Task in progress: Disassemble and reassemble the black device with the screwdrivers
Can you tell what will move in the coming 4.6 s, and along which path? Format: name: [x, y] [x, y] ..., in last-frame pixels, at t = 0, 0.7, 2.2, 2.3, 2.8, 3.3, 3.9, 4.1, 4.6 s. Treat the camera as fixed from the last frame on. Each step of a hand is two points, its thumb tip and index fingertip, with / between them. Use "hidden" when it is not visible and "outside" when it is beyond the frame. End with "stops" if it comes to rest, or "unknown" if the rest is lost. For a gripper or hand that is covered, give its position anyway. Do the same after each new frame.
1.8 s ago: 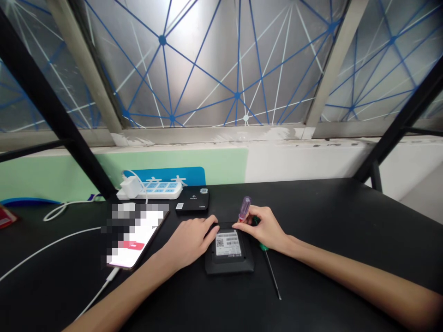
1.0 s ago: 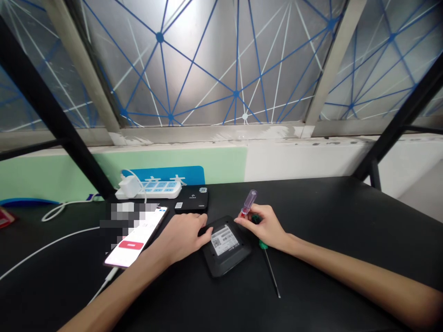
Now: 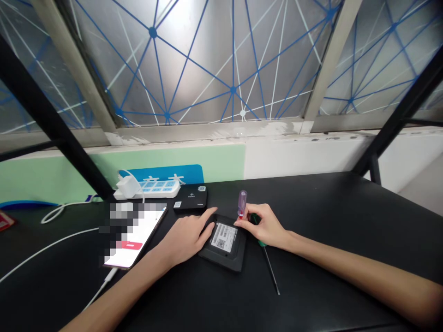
purple-handled screwdriver: [241, 209] [241, 212] [231, 214] [229, 213] [230, 212] [231, 209] stops
left hand: [212, 224]/[216, 211] [214, 227]/[212, 224] [204, 228]/[204, 224] stops
right hand: [235, 223]/[246, 225] [234, 223]/[241, 225] [228, 224]/[228, 224] [228, 223]/[228, 225] [229, 224]/[232, 225] [227, 222]/[231, 223] [227, 221]/[226, 224] [228, 221]/[228, 224] [226, 222]/[230, 224]

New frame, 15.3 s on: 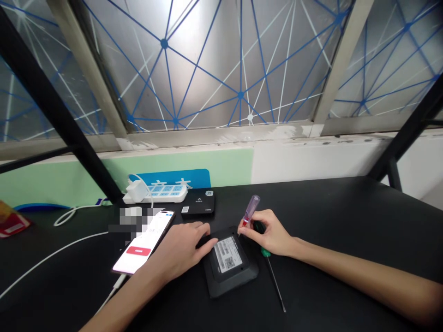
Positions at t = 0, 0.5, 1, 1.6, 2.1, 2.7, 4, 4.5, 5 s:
black device with white label: [228, 259] [227, 253] [227, 250] [227, 247] stops
left hand: [214, 239]/[206, 241] [211, 239]/[195, 248] [211, 241]/[192, 256] [215, 241]/[214, 220] [215, 241]/[212, 221] stops

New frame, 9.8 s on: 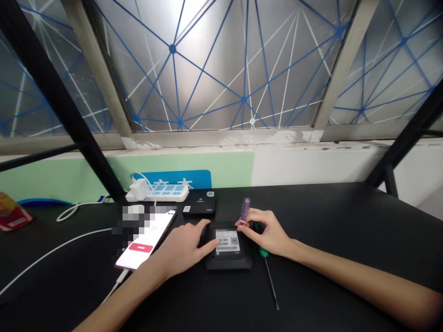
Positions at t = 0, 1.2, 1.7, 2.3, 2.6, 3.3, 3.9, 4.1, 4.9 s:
purple-handled screwdriver: [244, 214] [243, 217] [245, 216] [243, 216] [244, 215] [242, 212] [269, 197] [268, 203] [273, 228]
right hand: [240, 227]/[238, 228] [238, 229]/[244, 230] [241, 229]/[238, 225] [240, 228]/[243, 228] [241, 228]/[238, 229] [239, 227]/[243, 226] [264, 188]/[259, 194] [257, 194]/[262, 208] [263, 216]/[261, 214]

